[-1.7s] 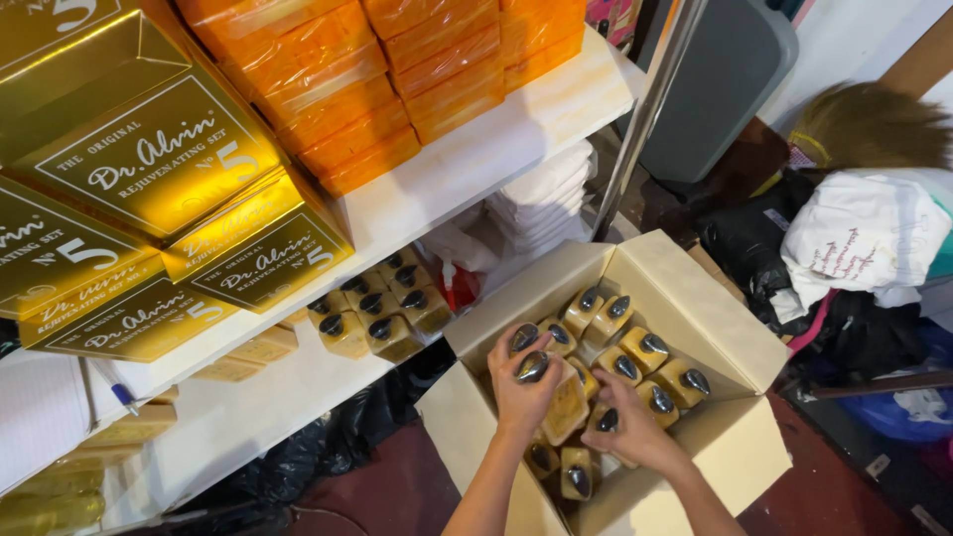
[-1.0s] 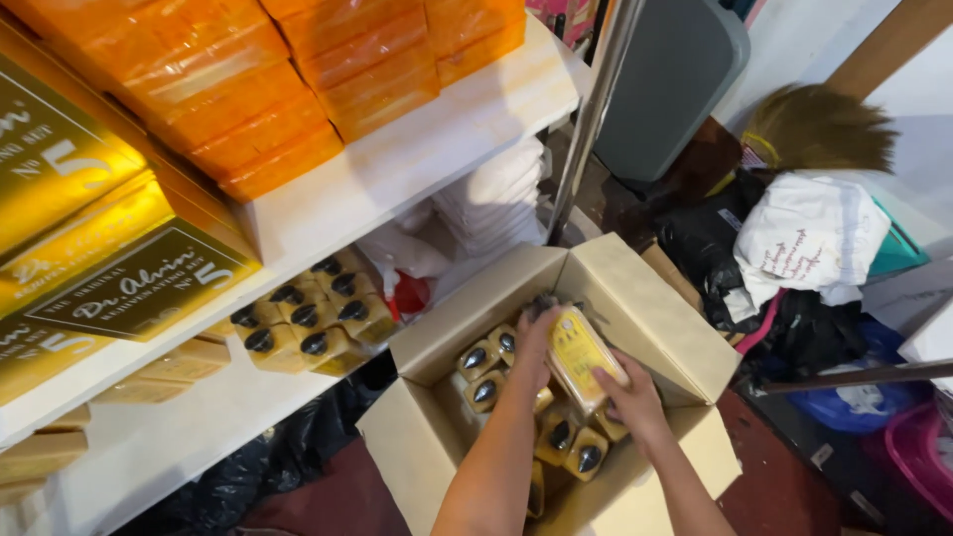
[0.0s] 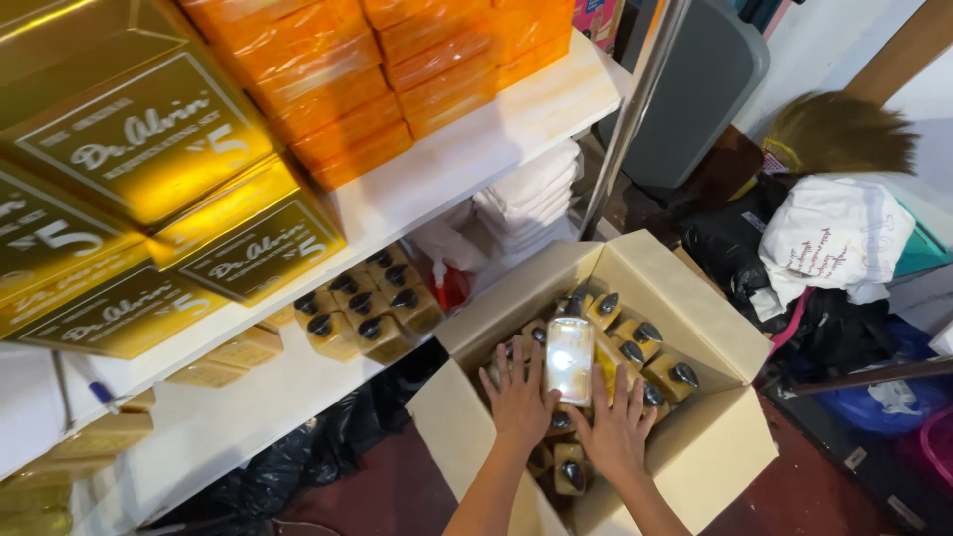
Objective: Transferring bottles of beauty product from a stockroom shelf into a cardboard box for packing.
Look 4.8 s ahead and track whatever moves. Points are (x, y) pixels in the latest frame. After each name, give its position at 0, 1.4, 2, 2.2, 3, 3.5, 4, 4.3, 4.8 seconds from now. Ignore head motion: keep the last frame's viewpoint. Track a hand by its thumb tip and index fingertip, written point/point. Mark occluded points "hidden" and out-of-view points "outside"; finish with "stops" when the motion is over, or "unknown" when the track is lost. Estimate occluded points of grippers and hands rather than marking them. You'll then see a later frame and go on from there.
pair of yellow pump bottles: hidden (235, 368) (235, 368) (235, 368) (244, 358) (227, 382) stops
left hand: (558, 390)/(534, 342) (224, 480)/(168, 472) (248, 394)/(200, 394) (250, 387)/(205, 388) (233, 377)/(188, 371) (251, 393)/(197, 382) (255, 394)/(182, 392) stops
right hand: (569, 409)/(598, 368) (268, 474)/(263, 431) (267, 382)/(275, 359) (267, 377)/(274, 358) (269, 369)/(271, 354) (260, 381)/(271, 371) (276, 348)/(291, 325) (278, 335)/(301, 312) (280, 331)/(308, 307)

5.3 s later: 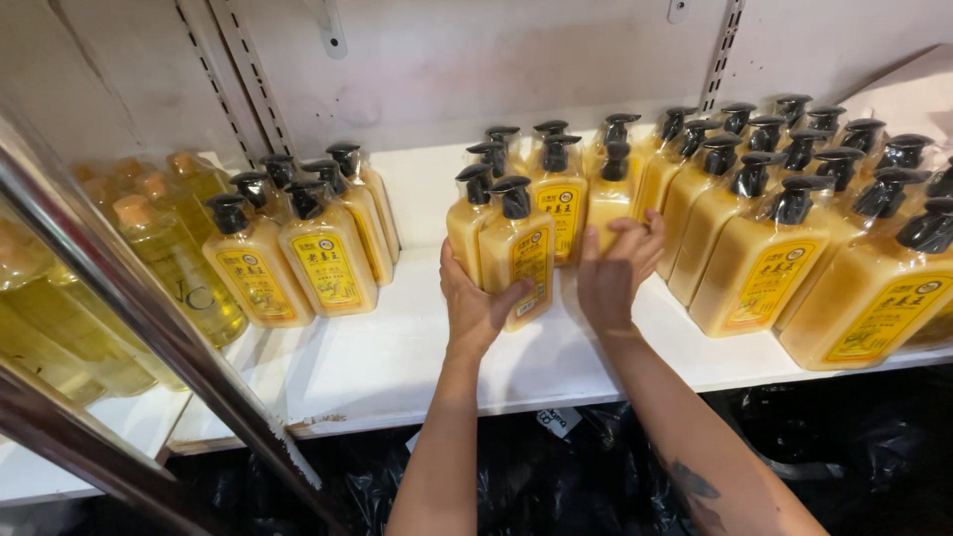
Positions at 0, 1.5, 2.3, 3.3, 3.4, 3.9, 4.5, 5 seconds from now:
pair of yellow pump bottles: (503, 247) (490, 260) (483, 338) outside outside outside outside outside
yellow pump bottle: (610, 205) (567, 248) (614, 288) hidden hidden hidden outside outside
yellow pump bottle: (558, 205) (554, 196) (637, 255) hidden hidden outside outside outside
left hand: (531, 286)/(447, 237) (522, 286)/(446, 239) (540, 341)/(425, 257) unknown
right hand: (593, 230)/(615, 223) (549, 268)/(585, 202) (586, 316)/(703, 234) unknown

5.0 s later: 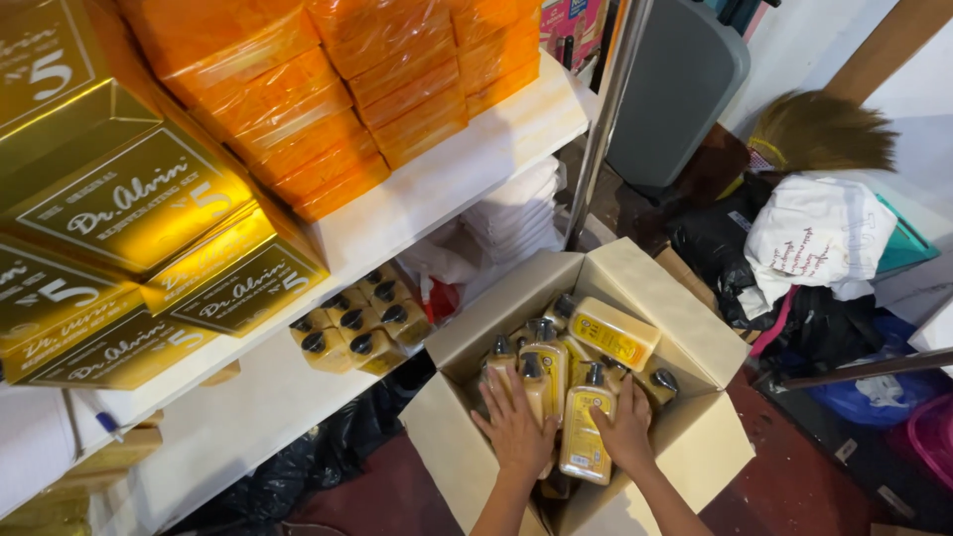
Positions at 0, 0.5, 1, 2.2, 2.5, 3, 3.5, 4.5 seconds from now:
yellow pump bottle: (588, 430) (607, 404) (607, 404) hidden hidden hidden hidden hidden
yellow pump bottle: (114, 441) (114, 441) (114, 441) (114, 441) (114, 441) (114, 441) (93, 455) (168, 440)
yellow pump bottle: (120, 409) (120, 409) (120, 409) (120, 409) (120, 409) (120, 409) (132, 426) (145, 421)
left hand: (557, 416)/(504, 367) (548, 435)/(505, 381) (464, 506)/(431, 442) (185, 499)/(124, 507) (132, 487)/(68, 519) (71, 486)/(44, 510) (84, 483)/(79, 481) (130, 454)/(150, 433)
right hand: (592, 408)/(632, 376) (554, 427)/(574, 382) (492, 488)/(516, 441) (220, 516)/(214, 480) (183, 501)/(174, 467) (130, 454)/(137, 410) (124, 462)/(115, 436) (161, 474)/(153, 425)

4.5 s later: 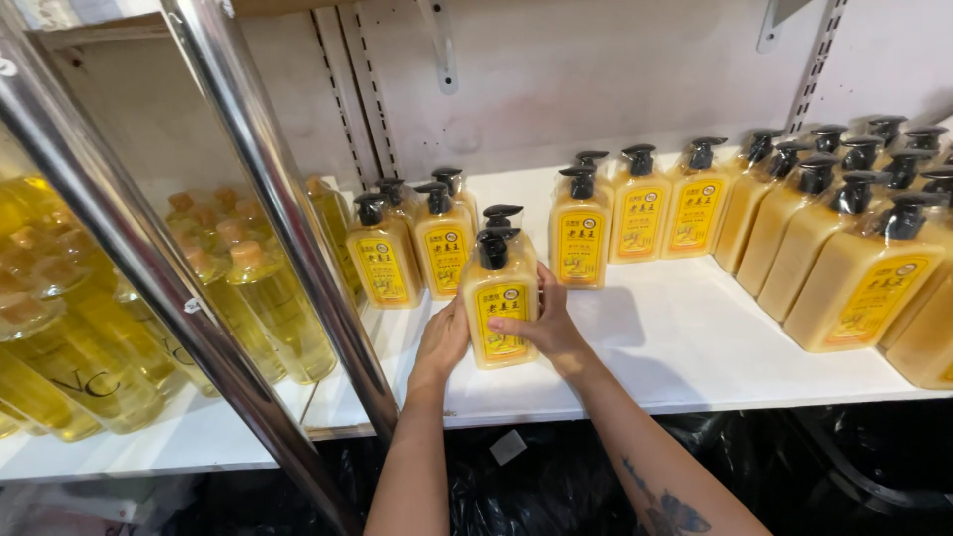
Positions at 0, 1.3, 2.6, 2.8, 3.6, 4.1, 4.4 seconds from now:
yellow pump bottle: (499, 308) (617, 299) stops
yellow pump bottle: (508, 250) (655, 239) stops
pair of yellow pump bottles: (412, 256) (412, 256) (407, 273) stops
yellow pump bottle: (456, 205) (456, 205) (456, 205) (456, 205) (456, 205) (456, 205) (471, 254)
left hand: (460, 288)/(470, 299) (439, 275)/(386, 277) (410, 276)/(367, 289) (404, 275)/(358, 287) (452, 283)/(350, 271) (445, 294)/(348, 274) (452, 289)/(346, 273)
right hand: (492, 327)/(512, 262) (536, 300)/(573, 253) (438, 291)/(466, 247) (425, 292)/(472, 232) (417, 306)/(439, 247) (477, 259)/(511, 240) (471, 254)/(495, 255)

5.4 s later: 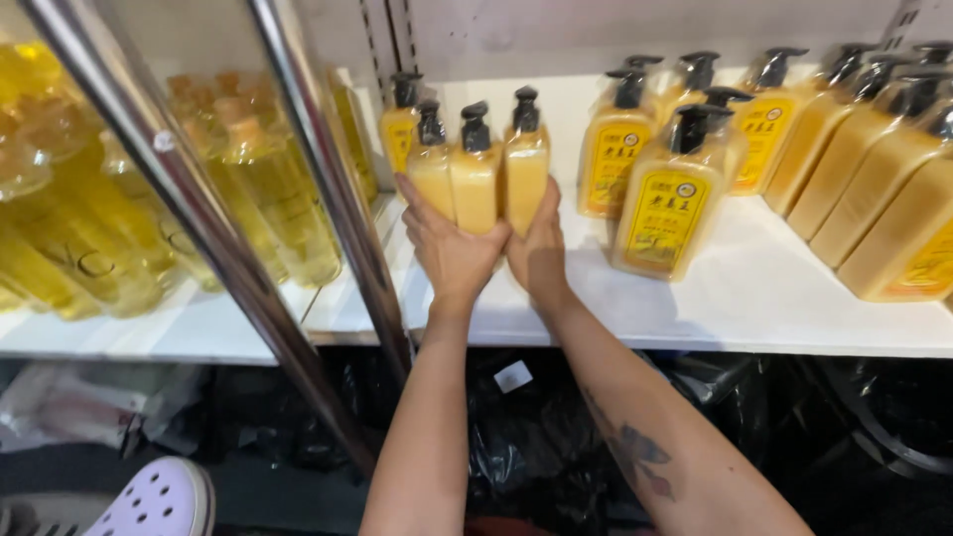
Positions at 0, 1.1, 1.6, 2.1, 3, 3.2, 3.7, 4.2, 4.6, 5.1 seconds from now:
yellow pump bottle: (667, 205) (667, 205) (667, 205) (667, 205) (667, 205) (667, 205) (667, 205) (667, 205) (667, 205) (681, 182)
yellow pump bottle: (716, 149) (716, 149) (716, 149) (716, 149) (716, 149) (716, 149) (716, 149) (716, 149) (716, 149) (725, 120)
pair of yellow pump bottles: (454, 176) (424, 240) hidden hidden hidden hidden hidden hidden hidden hidden
yellow pump bottle: (526, 167) (558, 190) outside hidden hidden hidden hidden hidden hidden hidden
right hand: (499, 221)/(544, 168) (545, 252)/(583, 223) unknown

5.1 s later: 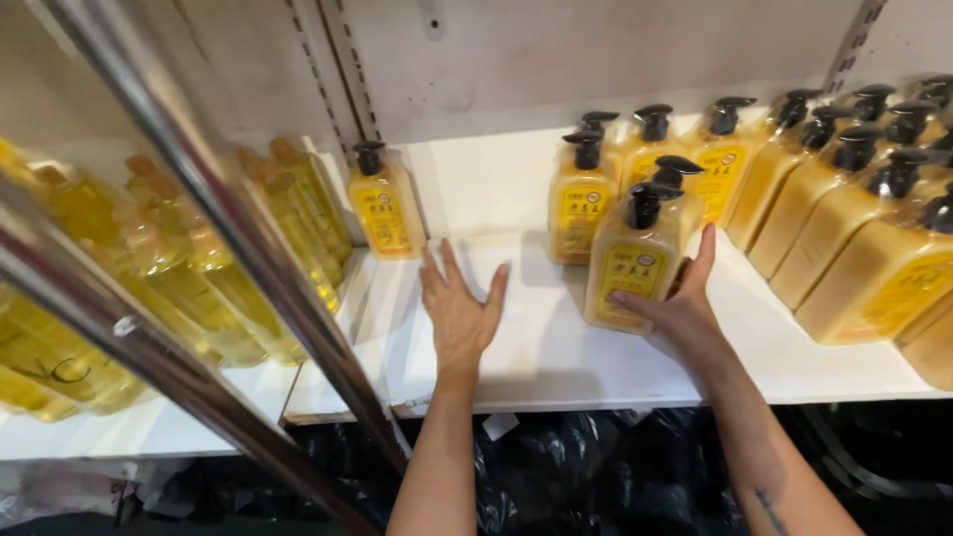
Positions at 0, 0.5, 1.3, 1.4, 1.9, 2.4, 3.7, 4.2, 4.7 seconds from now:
yellow pump bottle: (631, 271) (553, 262) (481, 242) (477, 241) (471, 244) (470, 230) (495, 199) (400, 206) (389, 204)
yellow pump bottle: (669, 211) (569, 205) (461, 187) (454, 187) (469, 192) (474, 187) (470, 229) stops
yellow pump bottle: (386, 208) (386, 208) (372, 204) (367, 203) (382, 203) (365, 260) (493, 273) (435, 248) (430, 243)
yellow pump bottle: (579, 205) (579, 205) (579, 205) (579, 205) (579, 205) (579, 205) (567, 202) (551, 217) (501, 241)
left hand: (500, 270)/(433, 244) (558, 295)/(511, 241) (395, 224)/(362, 229) (396, 216)/(346, 227) (395, 209)/(339, 220) (327, 265)/(357, 252) (510, 279)/(469, 235) (465, 252)/(384, 236) (453, 251)/(368, 243)
right hand: (616, 299)/(707, 225) (545, 304)/(594, 227) (468, 289)/(487, 208) (467, 289)/(488, 207) (462, 290)/(498, 205) (464, 275)/(494, 204) (545, 227)/(584, 196) (559, 228)/(555, 206) (498, 260)/(503, 208)

